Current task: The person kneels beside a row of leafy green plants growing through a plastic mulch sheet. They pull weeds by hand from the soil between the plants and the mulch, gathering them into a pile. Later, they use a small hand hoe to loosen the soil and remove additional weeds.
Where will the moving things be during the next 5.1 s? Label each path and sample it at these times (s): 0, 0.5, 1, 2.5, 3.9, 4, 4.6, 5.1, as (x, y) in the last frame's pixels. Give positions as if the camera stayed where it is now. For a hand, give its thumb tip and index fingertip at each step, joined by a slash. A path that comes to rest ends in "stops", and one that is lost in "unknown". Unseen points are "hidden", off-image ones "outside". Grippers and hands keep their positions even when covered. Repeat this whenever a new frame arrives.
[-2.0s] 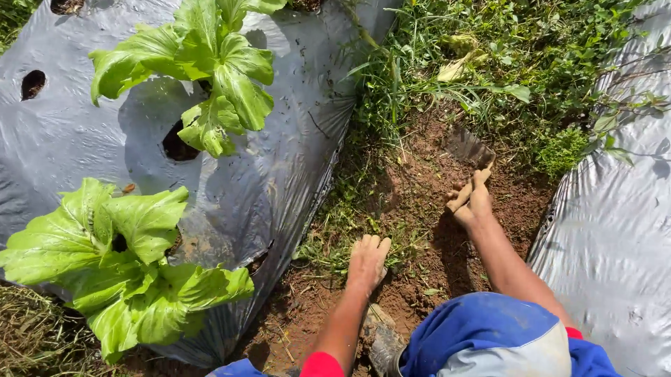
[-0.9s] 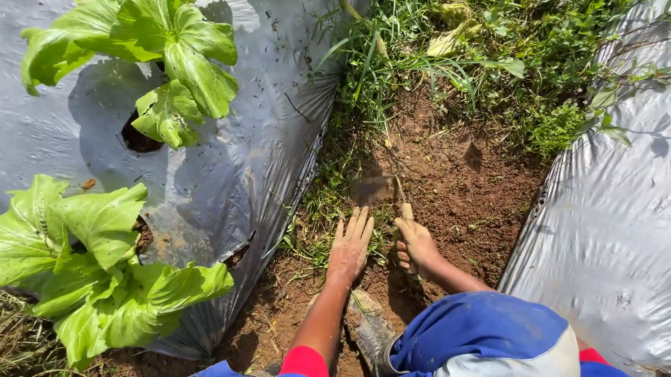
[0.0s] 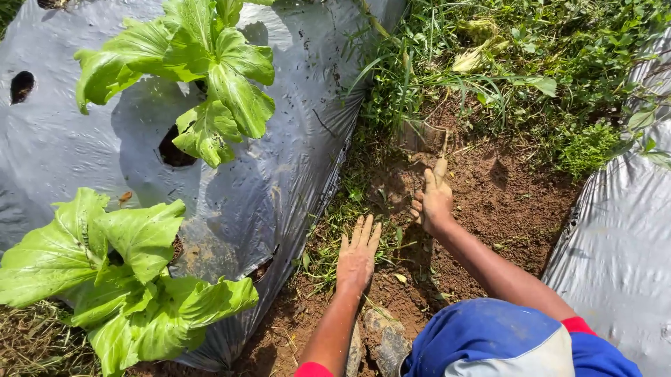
small hand hoe with wooden handle: (437, 156) (393, 181) (400, 217) (401, 184) (417, 178) (409, 190) (440, 179) (402, 234)
pile of pulled green weeds: (346, 242) (346, 243) (343, 247) (343, 252) (345, 256) stops
left hand: (353, 257)/(379, 226) (353, 255)/(379, 226) (354, 255)/(379, 226) (356, 259)/(377, 228) (363, 267)/(381, 238) (362, 269)/(382, 239) (366, 275)/(384, 247) (362, 272)/(386, 251)
right hand: (424, 170)/(419, 179) (399, 197)/(398, 206) (400, 240)/(402, 254) (397, 201)/(400, 215) (411, 199)/(412, 211) (407, 209)/(408, 222) (436, 190)/(435, 202) (406, 254)/(414, 266)

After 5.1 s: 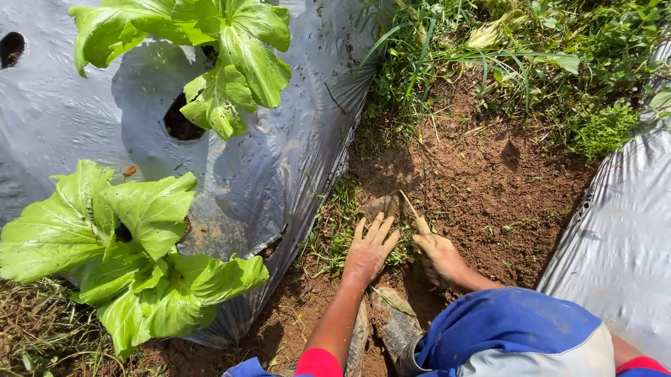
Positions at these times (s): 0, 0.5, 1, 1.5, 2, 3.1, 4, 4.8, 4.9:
small hand hoe with wooden handle: (413, 216) (417, 213) (477, 180) (494, 171) (464, 190) (449, 241) (472, 154) stops
pile of pulled green weeds: (354, 239) (356, 241) (361, 242) (364, 240) (364, 241) (367, 247) (370, 246) stops
left hand: (369, 254)/(395, 234) (368, 250)/(401, 229) (374, 253)/(402, 235) (379, 248)/(408, 231) (381, 248)/(411, 230) (373, 262)/(415, 250) (390, 263)/(385, 248) (398, 257)/(397, 236) (394, 257)/(395, 237)
right hand: (415, 236)/(424, 248) (419, 230)/(424, 243) (467, 197)/(464, 205) (475, 190)/(471, 202) (455, 210)/(454, 222) (448, 266)/(452, 276) (378, 198)/(382, 165) (364, 192)/(366, 194) (391, 182)/(395, 188)

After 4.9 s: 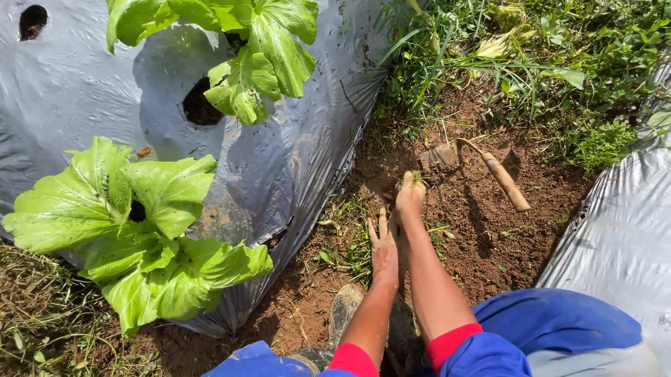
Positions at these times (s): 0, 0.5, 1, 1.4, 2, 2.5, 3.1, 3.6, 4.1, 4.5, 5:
pile of pulled green weeds: (375, 241) (376, 238) (373, 239) (371, 238) (371, 237) (373, 236) (376, 236) (377, 235) (374, 236) (377, 233) (384, 223)
left hand: (397, 251)/(398, 232) (403, 244)/(400, 228) (396, 252)/(396, 241) (388, 254)/(392, 232) (396, 242)/(397, 225) (397, 247)/(400, 233) (404, 246)/(399, 220) (403, 246)/(401, 223) (402, 249)/(399, 231) (401, 244)/(400, 226) (396, 250)/(408, 221)
right hand: (397, 179)/(399, 185) (358, 187)/(366, 212) (367, 197)/(371, 199) (393, 190)/(395, 201) (349, 186)/(363, 181) (354, 190)/(361, 193) (359, 204)/(362, 187) (359, 201)/(361, 195) (329, 219)/(346, 213) (366, 195)/(370, 195) (324, 260)/(326, 249)

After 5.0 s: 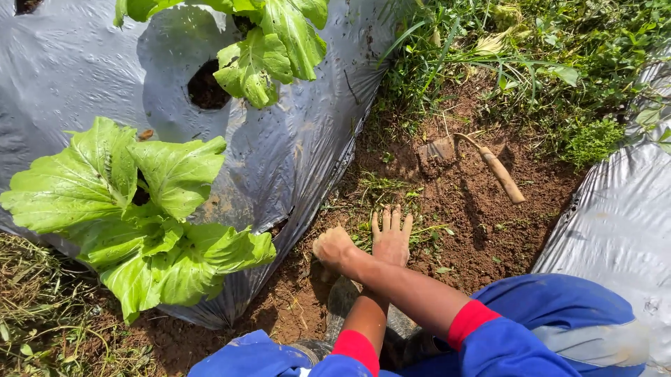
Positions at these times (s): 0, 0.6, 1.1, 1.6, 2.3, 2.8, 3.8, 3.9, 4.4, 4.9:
small hand hoe with wooden handle: (478, 151) (478, 151) (478, 151) (478, 151) (478, 151) (478, 151) (491, 183) (496, 193) (633, 122) outside
pile of pulled green weeds: (386, 222) (390, 226) (382, 232) (388, 222) (398, 212) (386, 201) (463, 112) (469, 110) (450, 114) (446, 116)
left hand: (397, 249)/(410, 220) (393, 258)/(410, 218) (388, 248)/(401, 224) (383, 237)/(403, 219) (386, 226)/(412, 181) (380, 199)/(394, 185) (457, 120)/(462, 115) (461, 119)/(466, 115) (451, 116)/(471, 116) (454, 112)/(464, 116)
right hand: (326, 258)/(328, 248) (356, 231)/(339, 215) (372, 220)/(365, 162) (392, 209)/(388, 195) (466, 241)/(467, 223) (490, 248)/(491, 241) (496, 195)/(497, 208) (507, 200)/(508, 212) (614, 139)/(619, 154) outside/(567, 17)

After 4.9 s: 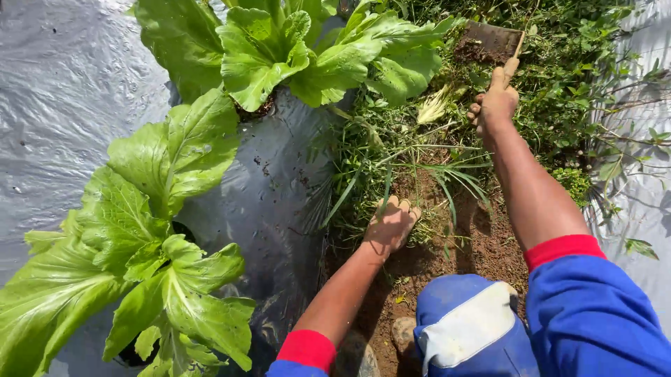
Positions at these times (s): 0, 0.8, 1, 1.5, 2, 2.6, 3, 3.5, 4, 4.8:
small hand hoe with wooden handle: (507, 61) (455, 190) (475, 115) (442, 158) (466, 149) (456, 166) (463, 191) (500, 116) (444, 216) (508, 118)
pile of pulled green weeds: (398, 222) (391, 238) (395, 235) (407, 228) (414, 235) (441, 242) (410, 232) (428, 235) (424, 231) (425, 229)
wilted pale yellow leaf: (432, 108) (420, 213) (416, 199) (420, 202) (431, 222) (451, 227) (424, 227) hidden hidden hidden
left hand: (405, 214)/(416, 220) (378, 242)/(390, 223) (372, 231)/(381, 217) (404, 228)/(415, 210) (396, 232)/(395, 205) (410, 236)/(436, 202) (379, 224)/(400, 214) (398, 220)/(428, 204) (411, 240)/(443, 221) (400, 230)/(417, 214)
right hand: (497, 72)/(491, 87) (457, 213)/(453, 214) (468, 139)/(461, 148) (441, 180)/(439, 188) (465, 172)/(460, 184) (456, 188)/(447, 199) (464, 211)/(461, 227) (500, 127)/(488, 140) (446, 245)/(440, 246) (498, 130)/(492, 141)

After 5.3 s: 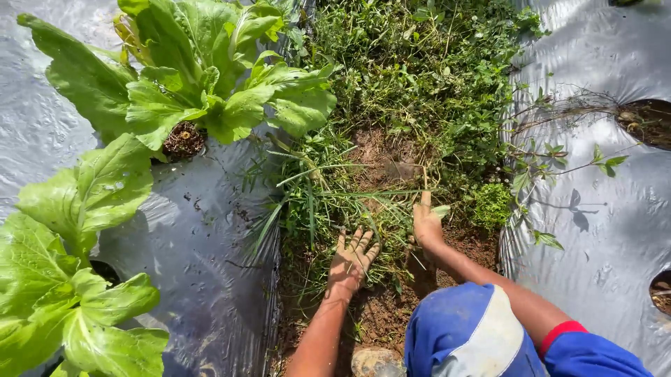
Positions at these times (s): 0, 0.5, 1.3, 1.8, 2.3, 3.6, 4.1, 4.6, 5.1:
small hand hoe with wooden handle: (421, 187) (407, 203) (449, 134) (433, 151) (414, 214) (444, 176) (407, 255) (452, 200) (455, 229)
pile of pulled green weeds: (367, 247) (366, 249) (374, 250) (373, 250) (375, 250) (383, 253) (386, 256) (382, 263) (380, 263)
left hand: (364, 257)/(377, 242) (365, 260)/(380, 245) (366, 260)/(376, 247) (362, 262)/(375, 248) (368, 272)/(382, 248) (363, 276)/(379, 257) (369, 281)/(388, 261) (364, 293)/(381, 266) (361, 292)/(378, 270)
right hand: (411, 208)/(413, 214) (407, 218)/(412, 228) (449, 139)/(444, 150) (432, 160)/(427, 169) (417, 223)/(414, 235) (441, 193)/(436, 209) (402, 271)/(402, 282) (444, 218)/(439, 229) (442, 240)/(437, 248)

